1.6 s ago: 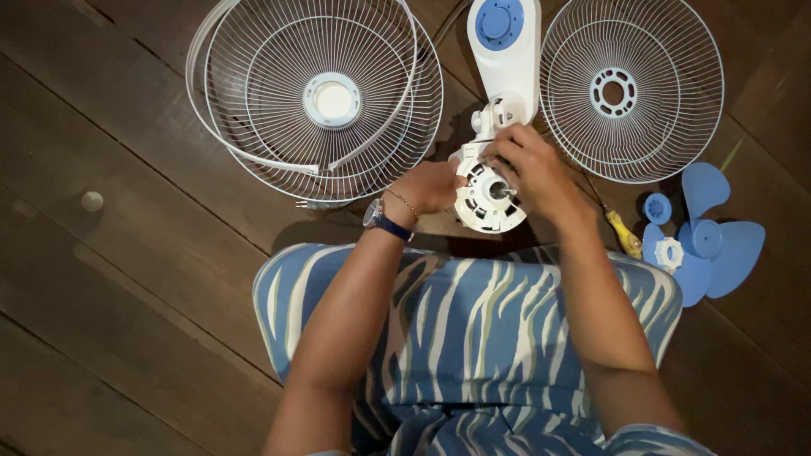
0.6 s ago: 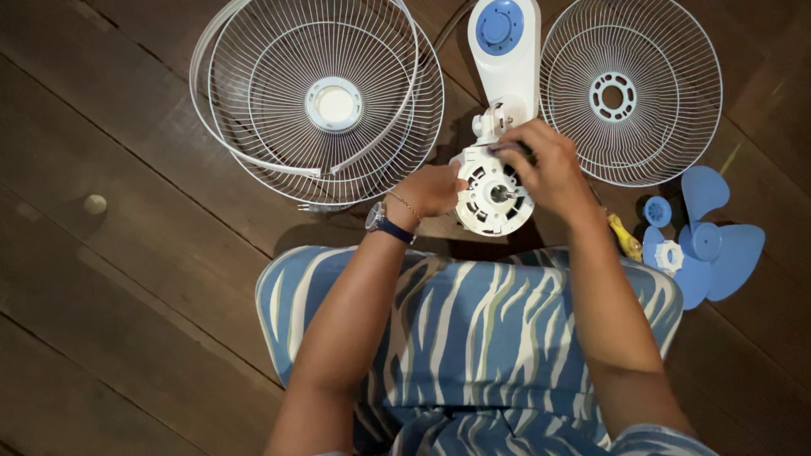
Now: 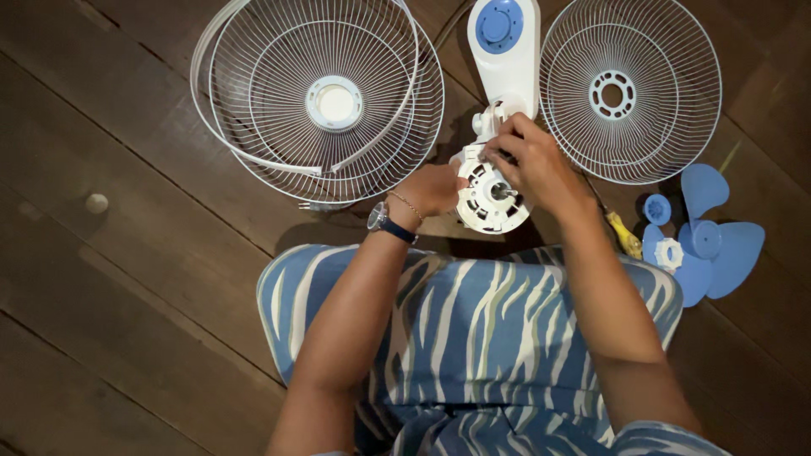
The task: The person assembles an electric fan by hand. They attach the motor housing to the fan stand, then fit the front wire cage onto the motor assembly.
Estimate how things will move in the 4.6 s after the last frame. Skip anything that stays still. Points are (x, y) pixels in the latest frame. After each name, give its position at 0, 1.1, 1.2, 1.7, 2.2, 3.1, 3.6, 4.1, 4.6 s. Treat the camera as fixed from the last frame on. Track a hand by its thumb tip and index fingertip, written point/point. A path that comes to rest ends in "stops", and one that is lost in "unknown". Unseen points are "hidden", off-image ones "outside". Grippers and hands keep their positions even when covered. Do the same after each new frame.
small gray cleaning cloth: (494, 153) (500, 152) (500, 152) (499, 153) (499, 151) (487, 163) (487, 162) (486, 165) (481, 167)
right hand: (488, 158)/(489, 145) (503, 160)/(495, 150) (503, 159)/(491, 150) (501, 160)/(493, 149) (498, 162)/(490, 153) (493, 173)/(482, 164) (495, 176)/(482, 163) (491, 178)/(480, 165) (488, 179)/(475, 168)

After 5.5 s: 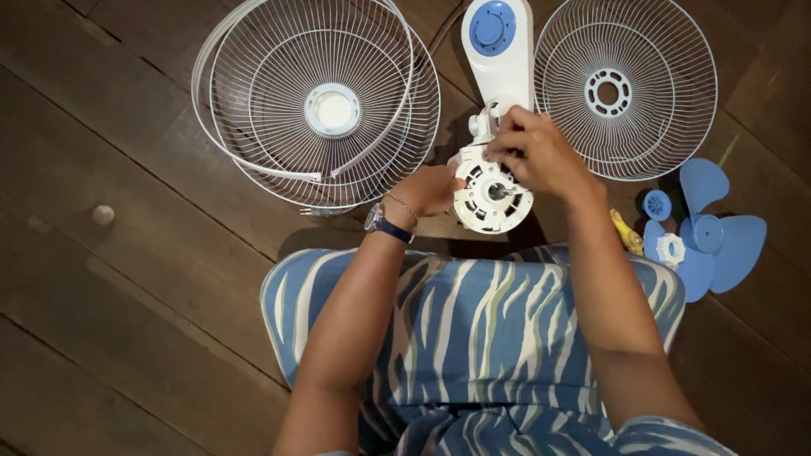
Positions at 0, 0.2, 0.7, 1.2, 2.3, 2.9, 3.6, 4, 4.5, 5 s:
small gray cleaning cloth: (494, 155) (482, 167) (491, 166) (489, 161) (498, 153) (497, 153) (494, 155) (491, 164) (487, 164) (490, 156)
left hand: (462, 185)/(452, 175) (462, 184)/(451, 176) (463, 185)/(451, 179) (463, 186)/(452, 178) (459, 185)/(451, 174) (461, 184)/(452, 173) (462, 185)/(452, 174) (463, 182)/(454, 173) (463, 181)/(456, 144) (460, 177)/(455, 129)
right hand: (495, 162)/(487, 153) (487, 178)/(477, 168) (495, 179)/(485, 166) (494, 170)/(483, 160) (500, 163)/(492, 154) (497, 164)/(491, 154) (489, 163)/(484, 153) (492, 175)/(483, 165) (493, 171)/(486, 163) (489, 164)/(484, 151)

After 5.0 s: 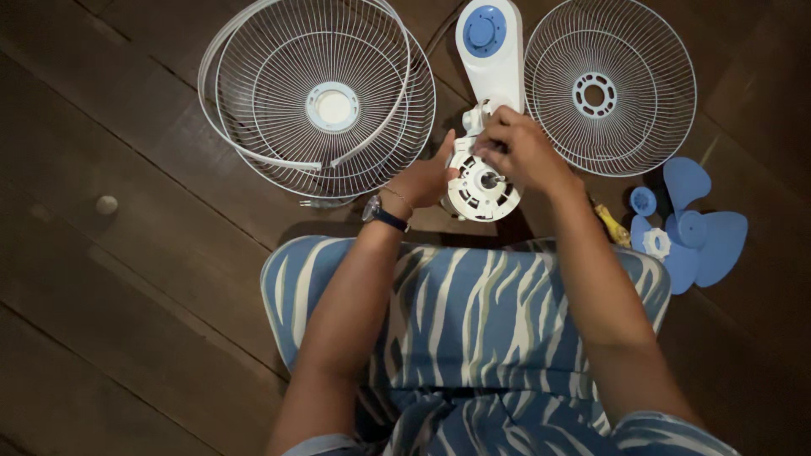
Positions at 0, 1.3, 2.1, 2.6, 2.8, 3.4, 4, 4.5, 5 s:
small gray cleaning cloth: (483, 151) (477, 159) (477, 158) (477, 160) (484, 154) (487, 150) (485, 150) (486, 148) (498, 162)
right hand: (482, 159)/(477, 146) (480, 168)/(471, 154) (479, 170)/(472, 155) (477, 173)/(469, 159) (485, 165)/(475, 152) (488, 160)/(479, 147) (483, 161)/(481, 146) (484, 158)/(482, 144) (496, 173)/(495, 158)

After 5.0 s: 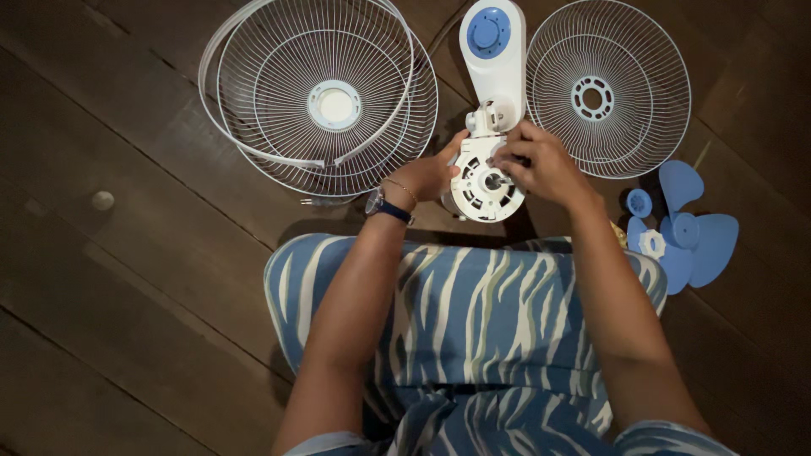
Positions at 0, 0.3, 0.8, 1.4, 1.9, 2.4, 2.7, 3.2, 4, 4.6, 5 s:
small gray cleaning cloth: (501, 160) (496, 139) (497, 133) (501, 146) (493, 159) (505, 148) (487, 151) (486, 153) (504, 162) (496, 161) (496, 161)
right hand: (499, 170)/(498, 156) (489, 147)/(490, 136) (488, 144)/(492, 130) (498, 155)/(493, 142) (498, 169)/(487, 159) (507, 157)/(503, 141) (488, 161)/(481, 150) (489, 160)/(479, 150) (510, 172)/(498, 161) (505, 167)/(494, 156) (513, 180)/(492, 163)

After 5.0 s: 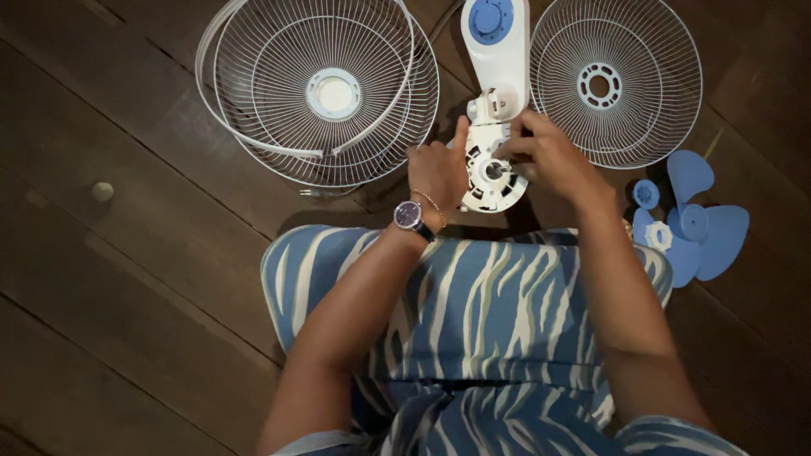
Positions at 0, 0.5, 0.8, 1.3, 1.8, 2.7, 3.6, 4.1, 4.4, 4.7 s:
small gray cleaning cloth: (502, 153) (494, 155) (494, 150) (492, 154) (490, 154) (504, 151) (505, 136) (518, 138) (512, 147) (512, 140)
left hand: (454, 159)/(461, 116) (452, 160)/(460, 119) (453, 164)/(460, 121) (456, 160)/(458, 120) (459, 156)/(456, 120) (456, 155)/(455, 133) (463, 150)/(458, 130) (475, 149)/(489, 127) stops
right hand: (519, 172)/(497, 155) (514, 171)/(487, 157) (508, 162)/(487, 152) (510, 172)/(486, 156) (511, 173)/(484, 160) (504, 161)/(501, 150) (500, 142)/(498, 129) (515, 147)/(512, 134) (517, 158)/(505, 144) (512, 150)/(503, 137)

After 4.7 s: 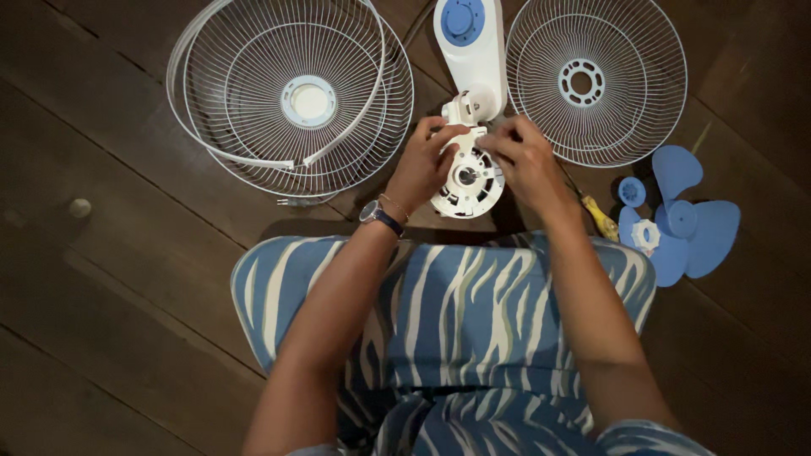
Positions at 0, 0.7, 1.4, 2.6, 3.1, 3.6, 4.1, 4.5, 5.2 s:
small gray cleaning cloth: (488, 142) (488, 140) (502, 152) (500, 163) (492, 152) (487, 143) (484, 140) (496, 158) (492, 146)
right hand: (489, 152)/(479, 140) (495, 155)/(481, 141) (513, 164)/(495, 151) (512, 169)/(495, 161) (499, 161)/(487, 152) (493, 158)/(478, 147) (494, 155)/(476, 144) (504, 165)/(490, 155) (503, 159)/(484, 147)

